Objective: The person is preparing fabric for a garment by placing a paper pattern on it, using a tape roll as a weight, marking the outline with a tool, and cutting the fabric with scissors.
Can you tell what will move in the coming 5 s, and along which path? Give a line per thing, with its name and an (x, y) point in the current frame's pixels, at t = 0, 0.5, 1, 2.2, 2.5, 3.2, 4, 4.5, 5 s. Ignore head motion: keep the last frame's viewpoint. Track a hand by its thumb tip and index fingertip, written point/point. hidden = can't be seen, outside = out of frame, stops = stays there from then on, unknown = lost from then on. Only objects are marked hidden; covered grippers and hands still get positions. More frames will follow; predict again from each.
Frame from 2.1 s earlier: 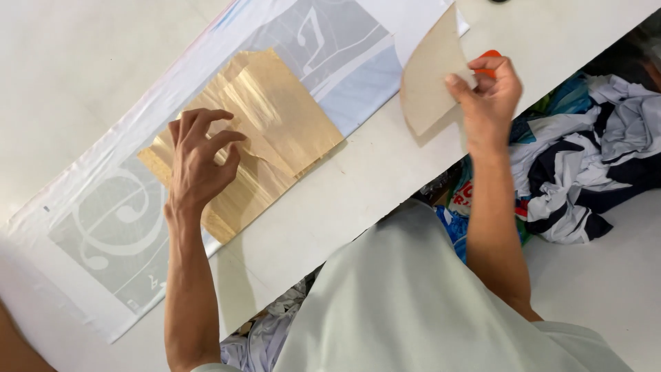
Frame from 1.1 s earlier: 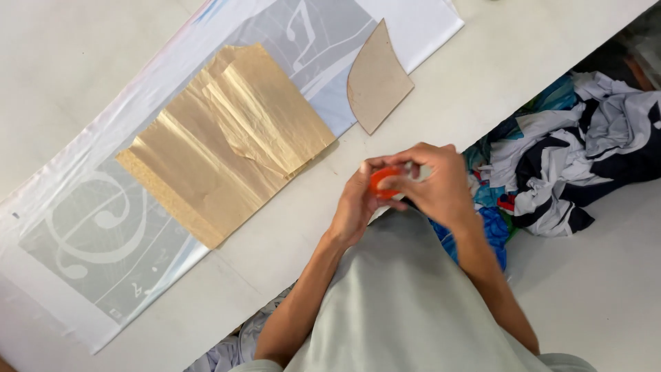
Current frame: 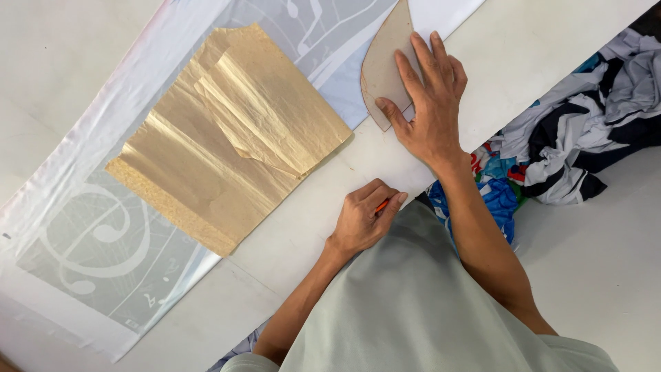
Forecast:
orange tailor's chalk: (381, 207) (382, 206) (381, 207) (381, 206) (381, 206) (349, 167) hidden hidden hidden
left hand: (402, 196)/(400, 201) (403, 195)/(400, 201) (401, 195)/(398, 202) (401, 194)/(398, 201) (401, 194)/(399, 202) (346, 172)/(357, 162) unknown

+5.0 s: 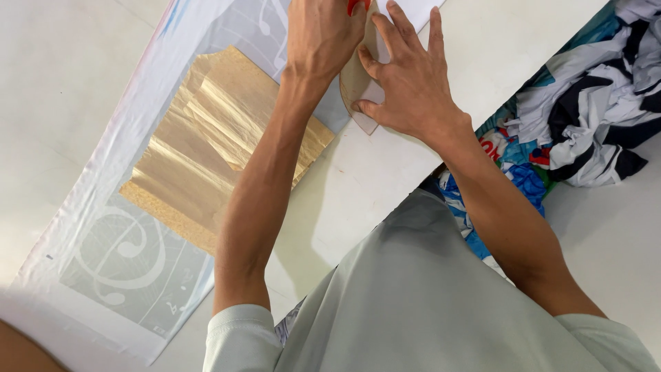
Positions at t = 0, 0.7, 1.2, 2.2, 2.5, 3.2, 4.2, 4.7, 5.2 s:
curved cardboard template: (360, 80) (360, 77) (357, 77) (354, 80) (352, 80) (370, 72) (459, 80) outside outside
orange tailor's chalk: hidden (339, 38) (330, 62) (331, 102) (333, 110) (369, 156) (454, 116) outside outside
right hand: (356, 105)/(361, 53) (356, 103)/(359, 50) (358, 104)/(364, 53) (353, 103)/(364, 48) (351, 103)/(364, 48) (368, 103)/(374, 49) (502, 89)/(521, 64) outside outside

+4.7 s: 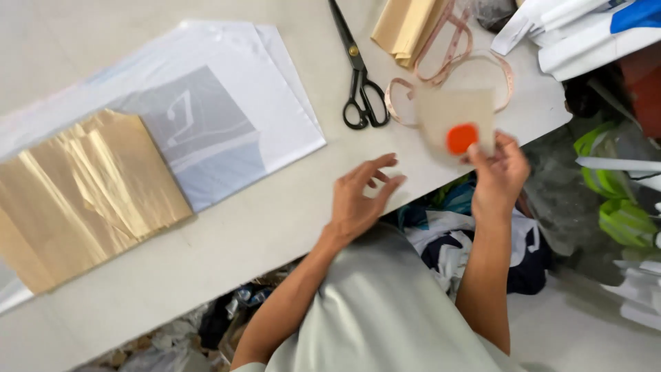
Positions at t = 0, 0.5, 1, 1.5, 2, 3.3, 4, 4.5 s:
curved cardboard template: (455, 119) (464, 80) stops
orange tailor's chalk: (462, 138) (477, 100) stops
black tailor's scissors: (356, 70) (356, 70) (358, 60) (368, 74) (410, 65) (370, 76) (364, 84) (343, 93)
left hand: (400, 179)/(391, 155) (299, 210)/(296, 207) (298, 217)/(299, 217) (294, 225)/(295, 225) (331, 177)/(306, 167) (340, 158)/(309, 147) stops
right hand: (468, 146)/(482, 135) (407, 110)/(402, 94) (357, 111)/(359, 77) (388, 112)/(370, 73) (445, 70)/(409, 64) (403, 72)/(373, 71) (399, 81)/(365, 74) (376, 92)/(343, 90)

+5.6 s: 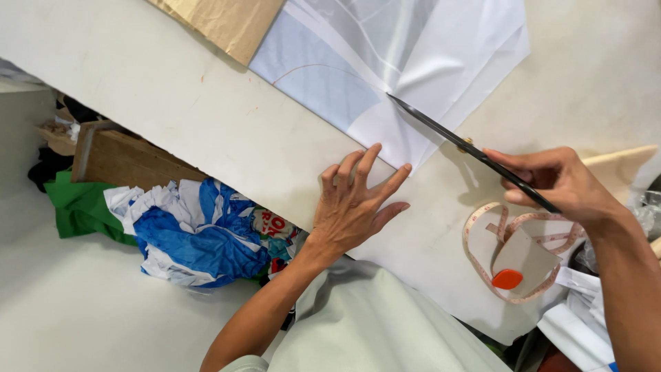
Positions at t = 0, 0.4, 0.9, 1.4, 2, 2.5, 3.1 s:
black tailor's scissors: (473, 151) (465, 147) (455, 133) (448, 123) (441, 114) (437, 101) (436, 86)
right hand: (505, 198)/(485, 154) (497, 195)/(478, 150) (491, 181)/(471, 136) (485, 169)/(463, 127) (484, 157)/(458, 115) (487, 143)/(455, 102) (493, 127)/(454, 83)

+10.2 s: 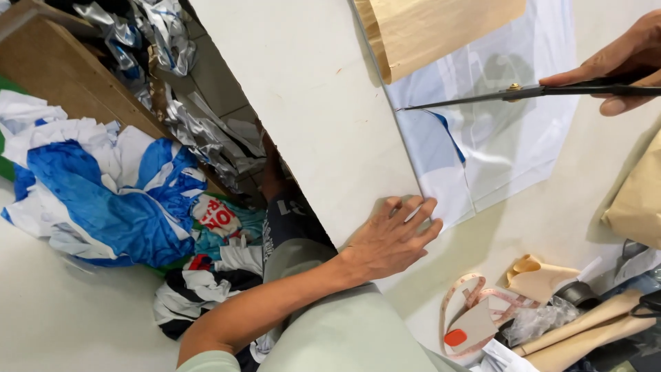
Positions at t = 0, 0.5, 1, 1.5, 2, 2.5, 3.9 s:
black tailor's scissors: hidden hidden (517, 91) (476, 218) (461, 294) (417, 294) (454, 275)
white and pale blue fabric offcut: (436, 165) (438, 162) (440, 163) (418, 228) hidden hidden hidden
left hand: (420, 248)/(441, 221) (423, 233)/(436, 218) (424, 234)/(438, 220) (392, 271)/(386, 268) (457, 173)/(452, 170) (496, 181)/(532, 170) outside

